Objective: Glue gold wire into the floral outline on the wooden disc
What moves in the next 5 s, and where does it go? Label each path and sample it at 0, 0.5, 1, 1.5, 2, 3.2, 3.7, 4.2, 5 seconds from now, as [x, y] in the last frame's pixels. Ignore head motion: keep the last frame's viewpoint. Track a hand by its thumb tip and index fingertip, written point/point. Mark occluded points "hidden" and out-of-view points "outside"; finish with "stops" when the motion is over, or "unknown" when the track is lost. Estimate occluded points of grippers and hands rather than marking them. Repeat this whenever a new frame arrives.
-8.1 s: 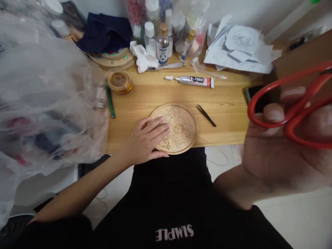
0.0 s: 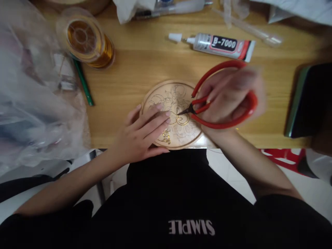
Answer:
red-handled scissors: hidden [223, 104] [246, 105] [259, 96] [283, 107] [262, 100] stops
black tweezers: hidden [249, 133] [249, 133] [249, 133] [249, 133] [195, 128] [194, 129] [194, 133] [195, 134]
left hand: [170, 150]/[171, 123] [170, 151]/[170, 124] [168, 149]/[177, 123] [169, 150]/[179, 125] [168, 150]/[170, 124] [169, 150]/[172, 122] [170, 149]/[171, 123] stops

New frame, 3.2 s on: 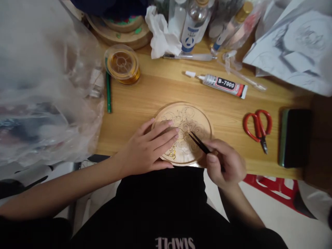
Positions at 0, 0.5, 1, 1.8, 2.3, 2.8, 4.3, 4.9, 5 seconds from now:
black tweezers: [202, 145] [202, 146] [201, 150] [201, 151] [199, 153] [198, 153] [199, 152] [202, 144] [202, 143]
right hand: [205, 153]/[201, 143] [195, 148]/[193, 135] [191, 147]/[187, 139] [192, 145]/[190, 139] [192, 147]/[189, 141] [189, 147]/[188, 140] [190, 147]/[188, 139] [191, 143]/[185, 136] [191, 141]/[184, 135]

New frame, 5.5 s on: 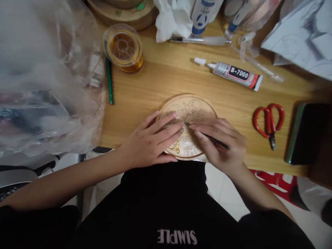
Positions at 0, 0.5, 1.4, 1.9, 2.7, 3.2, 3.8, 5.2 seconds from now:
black tweezers: [209, 137] [207, 138] [223, 130] [265, 81] [218, 96] [221, 91] [222, 80] [207, 97]
wooden disc with floral outline: [187, 127] [187, 127] [185, 128] [188, 102] [188, 98] stops
left hand: [179, 159]/[183, 132] [179, 160]/[183, 133] [179, 161]/[182, 131] [182, 132]/[185, 103] [183, 129]/[185, 101] stops
right hand: [196, 135]/[189, 131] [195, 136]/[190, 132] [209, 127]/[204, 123] [246, 74]/[242, 58] [203, 97]/[197, 88] [208, 96]/[198, 90] [216, 87]/[200, 88] [206, 105]/[193, 92]

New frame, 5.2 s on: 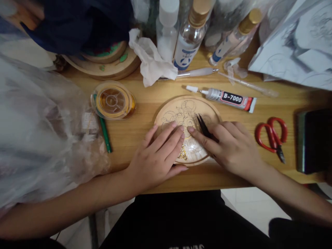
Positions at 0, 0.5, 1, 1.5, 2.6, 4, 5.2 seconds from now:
black tweezers: [206, 131] [207, 130] [205, 130] [231, 123] [221, 178] [244, 162] [219, 162]
wooden disc with floral outline: [187, 131] [187, 131] [187, 131] [187, 131] [188, 146] [186, 143] [186, 143]
right hand: [207, 138]/[190, 128] [203, 138]/[192, 129] [203, 137]/[192, 129] [219, 123]/[210, 112] [207, 185]/[211, 173] [242, 161]/[216, 145] [204, 155]/[196, 149]

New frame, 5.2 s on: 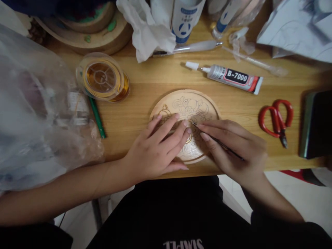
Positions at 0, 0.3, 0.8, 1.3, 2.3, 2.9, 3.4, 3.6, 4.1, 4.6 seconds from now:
black tweezers: [220, 143] [218, 144] [214, 142] [212, 139] [215, 140] [213, 142] [231, 138] [212, 132] [206, 129] [210, 132]
left hand: [189, 167]/[189, 131] [190, 167]/[188, 131] [190, 167]/[188, 131] [191, 167]/[188, 131] [190, 167]/[189, 131] [190, 167]/[189, 130] [189, 166]/[189, 131] [188, 166]/[189, 129] [187, 162]/[188, 133] [186, 159]/[187, 134]
right hand: [204, 138]/[195, 131] [201, 139]/[195, 133] [201, 140]/[195, 133] [199, 140]/[197, 134] [202, 139]/[201, 131] [200, 141]/[197, 135] [212, 135]/[210, 120] [202, 133]/[194, 123] [198, 137]/[191, 126] [204, 133]/[195, 123]

